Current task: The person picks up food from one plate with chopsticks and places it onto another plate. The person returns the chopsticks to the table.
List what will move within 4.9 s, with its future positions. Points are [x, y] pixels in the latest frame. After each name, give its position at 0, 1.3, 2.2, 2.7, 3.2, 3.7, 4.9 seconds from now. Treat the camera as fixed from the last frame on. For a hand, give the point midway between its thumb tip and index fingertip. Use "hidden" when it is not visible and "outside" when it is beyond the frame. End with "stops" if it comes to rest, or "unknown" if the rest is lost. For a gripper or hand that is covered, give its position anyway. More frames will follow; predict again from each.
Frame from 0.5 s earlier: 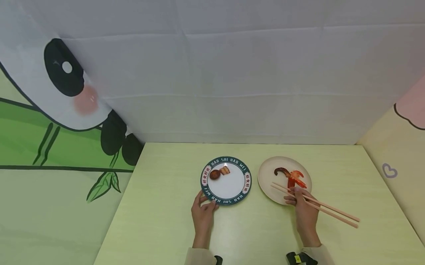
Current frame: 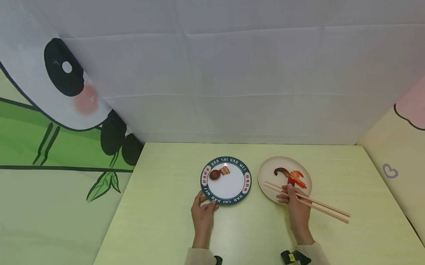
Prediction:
pair of wooden chopsticks: [307, 201] [295, 196] [288, 192] [284, 191] [279, 189] [275, 188] [267, 186]
right hand: [279, 185] [268, 181] [261, 178] [258, 178] [254, 177] [251, 176] [244, 175]

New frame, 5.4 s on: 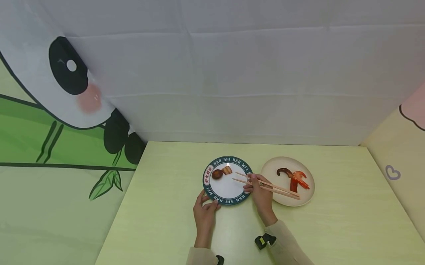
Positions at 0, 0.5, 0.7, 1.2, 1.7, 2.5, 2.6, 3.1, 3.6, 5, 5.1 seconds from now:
pair of wooden chopsticks: [267, 186] [264, 185] [262, 184] [259, 183] [256, 181] [251, 185] [251, 185] [248, 184] [248, 184] [252, 182] [252, 183]
right hand: [244, 174] [241, 173] [239, 173] [236, 171] [235, 170] [231, 173] stops

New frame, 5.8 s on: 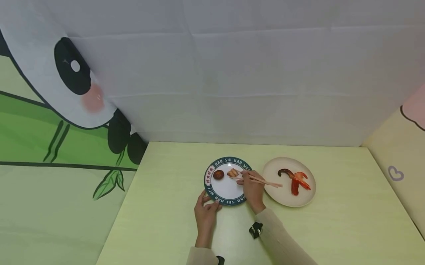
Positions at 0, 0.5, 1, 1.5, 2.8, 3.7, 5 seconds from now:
pair of wooden chopsticks: [256, 180] [259, 180] [265, 182] [270, 184] [277, 189] [280, 192] [281, 193]
striped pork belly piece: [232, 173] [233, 174] [236, 175] [239, 175] [244, 177] stops
right hand: [236, 170] [239, 171] [245, 172] [249, 173] [257, 177] [260, 180] [260, 180]

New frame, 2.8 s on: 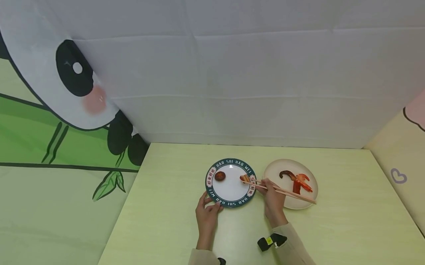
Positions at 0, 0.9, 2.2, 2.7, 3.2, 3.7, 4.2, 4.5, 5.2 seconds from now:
pair of wooden chopsticks: [279, 191] [282, 194] [283, 195] [285, 196] [288, 197] [293, 196] [300, 198] [303, 199] [311, 202]
striped pork belly piece: [245, 179] [247, 181] [248, 181] [249, 181] [252, 180] [256, 178] [263, 178] [267, 178] [272, 180]
right hand: [258, 179] [261, 182] [262, 182] [263, 182] [266, 182] [273, 181] [280, 181] [284, 181] [288, 183]

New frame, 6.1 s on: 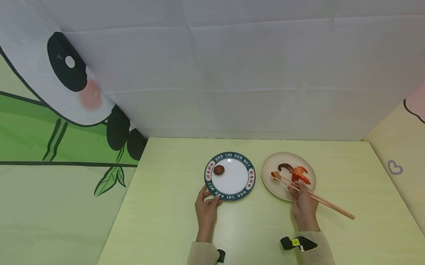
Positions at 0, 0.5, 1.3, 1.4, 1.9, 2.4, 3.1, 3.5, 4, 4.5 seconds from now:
pair of wooden chopsticks: [314, 197] [318, 198] [325, 201] [325, 202] [327, 202] [327, 202] [326, 201] [325, 201] [325, 201] [322, 199]
striped pork belly piece: [276, 175] [280, 176] [286, 178] [287, 178] [288, 179] [283, 186] stops
right hand: [291, 178] [296, 179] [303, 182] [304, 182] [304, 183] [301, 181] [296, 184] stops

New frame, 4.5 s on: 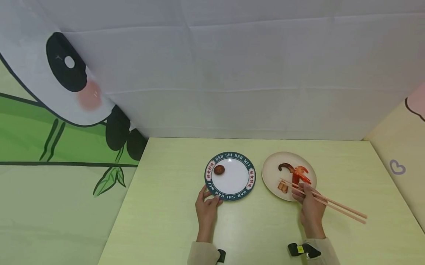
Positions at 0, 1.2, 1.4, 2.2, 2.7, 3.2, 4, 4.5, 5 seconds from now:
pair of wooden chopsticks: [323, 199] [309, 194] [307, 194] [298, 192] [293, 190] [288, 189] [281, 187] [276, 186] [270, 186]
right hand: [295, 181] [282, 178] [279, 178] [271, 176] [267, 175] [263, 175] [257, 175] [251, 175] [245, 175]

